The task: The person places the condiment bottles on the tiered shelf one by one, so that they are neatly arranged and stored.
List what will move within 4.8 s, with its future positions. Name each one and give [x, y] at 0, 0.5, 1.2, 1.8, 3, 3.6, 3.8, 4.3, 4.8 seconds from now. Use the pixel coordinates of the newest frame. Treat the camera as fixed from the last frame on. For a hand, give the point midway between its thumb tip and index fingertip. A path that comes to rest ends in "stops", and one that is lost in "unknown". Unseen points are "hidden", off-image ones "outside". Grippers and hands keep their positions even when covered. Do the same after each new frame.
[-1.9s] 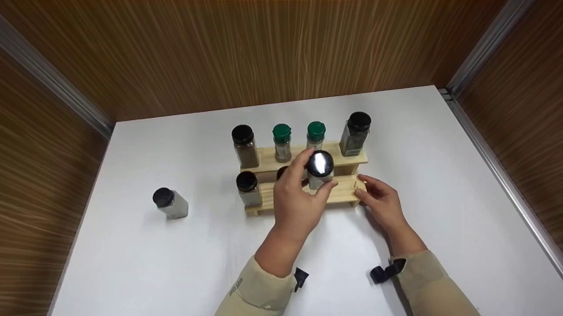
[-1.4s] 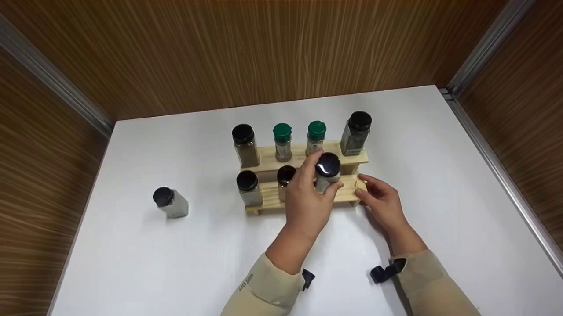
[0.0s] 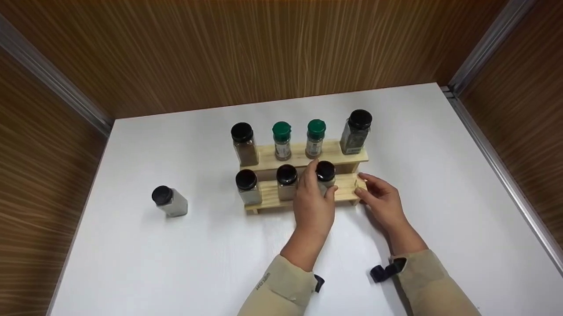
left hand: [331, 171] [337, 171] [280, 162] [202, 163] [170, 187] [173, 192] [173, 194] [180, 193] [189, 192]

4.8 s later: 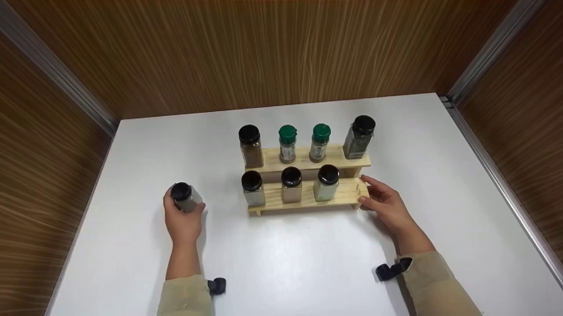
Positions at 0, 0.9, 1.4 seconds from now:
black-capped bottle of white seasoning: [185, 197] [198, 192] [199, 185]
left hand: [193, 192] [204, 188] [206, 181]

